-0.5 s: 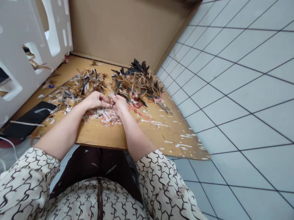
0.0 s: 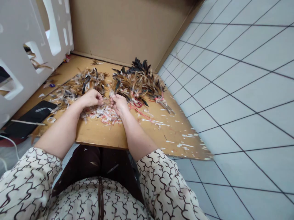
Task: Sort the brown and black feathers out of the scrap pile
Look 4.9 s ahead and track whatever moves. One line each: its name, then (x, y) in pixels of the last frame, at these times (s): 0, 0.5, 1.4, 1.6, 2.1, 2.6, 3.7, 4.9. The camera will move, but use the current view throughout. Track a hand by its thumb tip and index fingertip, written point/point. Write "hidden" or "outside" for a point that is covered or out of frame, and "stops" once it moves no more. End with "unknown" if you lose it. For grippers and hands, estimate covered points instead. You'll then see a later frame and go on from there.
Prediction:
small bunch of brown and black feathers: (114, 89) (112, 89) (107, 88) (109, 88) (116, 88) stops
left hand: (104, 105)/(101, 104) (110, 93)/(105, 94) (110, 94)/(103, 95) (98, 86)/(95, 87) (81, 94)/(84, 91) (91, 93)/(89, 93) unknown
right hand: (111, 95)/(111, 97) (109, 95)/(108, 97) (104, 98)/(104, 101) (107, 96)/(107, 100) (113, 95)/(112, 96) stops

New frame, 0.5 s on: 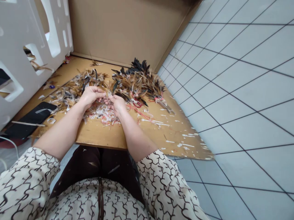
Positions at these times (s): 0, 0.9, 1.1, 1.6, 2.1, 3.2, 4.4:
left hand: (109, 94)/(104, 94) (110, 94)/(102, 95) (97, 87)/(94, 87) (81, 95)/(84, 92) (91, 94)/(88, 94) unknown

